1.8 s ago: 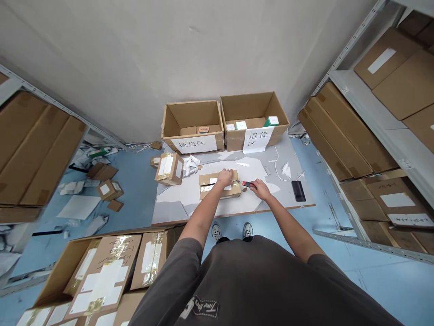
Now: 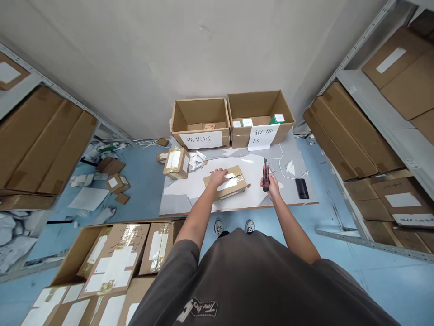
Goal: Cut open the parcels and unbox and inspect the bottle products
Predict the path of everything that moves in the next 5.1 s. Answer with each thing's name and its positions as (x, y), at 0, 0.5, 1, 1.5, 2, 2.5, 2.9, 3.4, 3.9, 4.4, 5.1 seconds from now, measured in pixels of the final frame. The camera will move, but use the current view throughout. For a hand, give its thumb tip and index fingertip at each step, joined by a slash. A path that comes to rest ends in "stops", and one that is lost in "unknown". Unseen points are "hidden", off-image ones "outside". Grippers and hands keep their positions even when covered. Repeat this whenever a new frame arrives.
red and black utility knife: (265, 177) (272, 181) (276, 185) stops
left hand: (228, 179)/(227, 174) (231, 179)/(226, 174) (228, 178)/(224, 176) (227, 176)/(224, 176) (211, 175)/(213, 181) (216, 182)/(218, 178) (222, 191)/(220, 176) (223, 184)/(225, 172) (225, 160)/(228, 156) (227, 169)/(228, 164) (224, 168)/(228, 164)
right hand: (268, 174)/(267, 176) (269, 182)/(272, 182) (273, 189)/(279, 187) (250, 188)/(252, 183) (228, 189)/(234, 178) unknown

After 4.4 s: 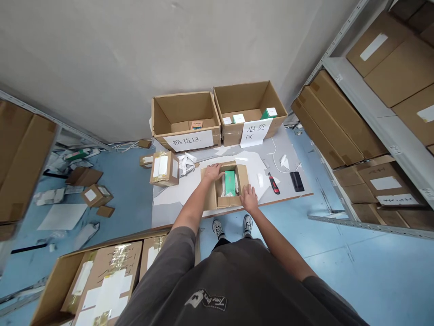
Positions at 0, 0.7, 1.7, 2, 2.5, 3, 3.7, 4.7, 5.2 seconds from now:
small brown cardboard parcel: (227, 186) (228, 187) (227, 187) (226, 185) (208, 186) stops
green product box with pink picture: (230, 183) (230, 183) (230, 183) (230, 183) (230, 183) (230, 183) hidden hidden (205, 176)
left hand: (222, 170)/(222, 165) (218, 170)/(222, 165) (218, 175)/(221, 166) (224, 192)/(221, 178) (214, 207)/(204, 193) (208, 193)/(202, 187) unknown
right hand: (241, 196)/(243, 186) (225, 201)/(229, 198) (238, 209)/(239, 192) (235, 207)/(236, 189) (222, 204)/(221, 184) (217, 205)/(217, 186) stops

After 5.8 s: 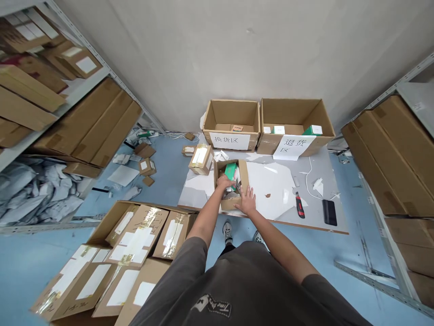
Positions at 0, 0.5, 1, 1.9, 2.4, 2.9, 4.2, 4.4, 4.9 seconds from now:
small brown cardboard parcel: (231, 184) (231, 189) (231, 195) (232, 187) (218, 187) (215, 190) stops
green product box with pink picture: (231, 172) (227, 177) (235, 173) (266, 178) (265, 178) (264, 177) (268, 173) stops
left hand: (235, 185)/(225, 177) (228, 185)/(223, 175) (236, 183)/(231, 168) (230, 184)/(221, 170) (207, 190)/(201, 177) (235, 180)/(229, 167) (264, 188)/(253, 170) (262, 187)/(251, 168) (261, 187)/(246, 164)
right hand: (234, 205)/(242, 187) (236, 204)/(242, 186) (246, 184)/(247, 175) (261, 182)/(260, 175) (261, 182)/(259, 175) (261, 181)/(260, 175) (260, 178)/(264, 174) (258, 179)/(263, 175) (268, 181)/(266, 173)

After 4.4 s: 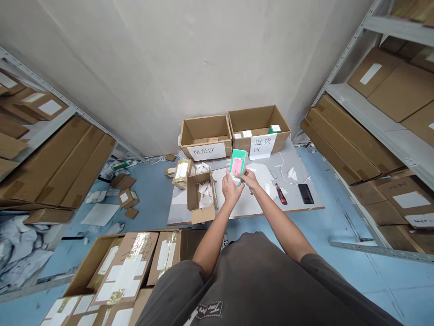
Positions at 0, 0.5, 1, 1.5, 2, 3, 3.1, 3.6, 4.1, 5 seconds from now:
right hand: (234, 175)/(239, 171) (241, 174)/(240, 169) (239, 176)/(241, 169) (240, 174)/(245, 168) (237, 173)/(241, 167) (239, 178)/(242, 166) stops

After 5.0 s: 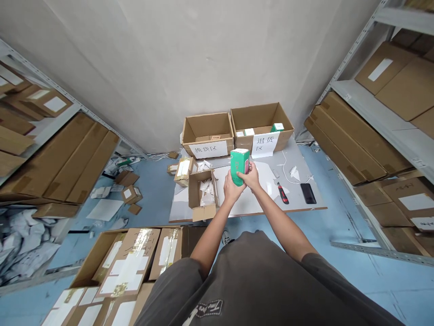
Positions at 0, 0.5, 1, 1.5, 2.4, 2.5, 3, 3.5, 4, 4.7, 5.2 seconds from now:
green product box with pink picture: (239, 167) (237, 169) (240, 170) (239, 170) (240, 184) stops
left hand: (246, 182)/(232, 168) (241, 184)/(233, 168) (241, 184)/(234, 169) (237, 184)/(232, 180) (239, 191)/(236, 187) (238, 192)/(233, 186) (238, 186)/(240, 179) (238, 189)/(240, 179) (234, 176)/(238, 173) (234, 183)/(239, 181) (233, 187)/(240, 179)
right hand: (237, 173)/(243, 161) (239, 173)/(241, 162) (240, 173)/(241, 163) (239, 175)/(241, 165) (238, 190)/(240, 181) (239, 190)/(241, 181) (239, 191)/(241, 182) (240, 191)/(240, 181) (238, 192)/(239, 181) (239, 186)/(241, 177) (240, 186)/(240, 177)

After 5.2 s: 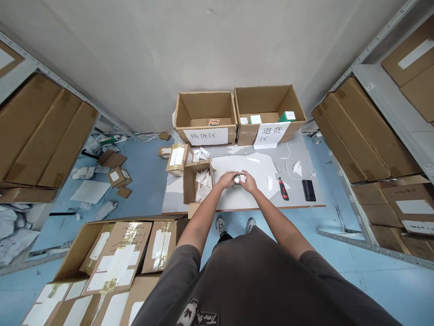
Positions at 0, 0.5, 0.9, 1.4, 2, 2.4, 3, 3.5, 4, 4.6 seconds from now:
pale blue bottle: hidden (239, 179) (239, 178) (240, 178) (239, 173) (240, 164) (242, 161) stops
left hand: (233, 182)/(241, 173) (234, 184)/(240, 173) (240, 181)/(237, 175) (241, 182)/(237, 175) (242, 171)/(236, 163) (240, 156)/(236, 149) (243, 145)/(242, 137) (242, 149)/(241, 138) (250, 159)/(240, 145) (245, 160)/(243, 150)
right hand: (240, 181)/(240, 171) (244, 187)/(242, 173) (239, 186)/(241, 174) (242, 186)/(241, 175) (239, 185)/(241, 173) (240, 185)/(244, 166) (244, 175)/(242, 163) (244, 176)/(244, 164) (243, 172)/(247, 158) (246, 175)/(246, 163)

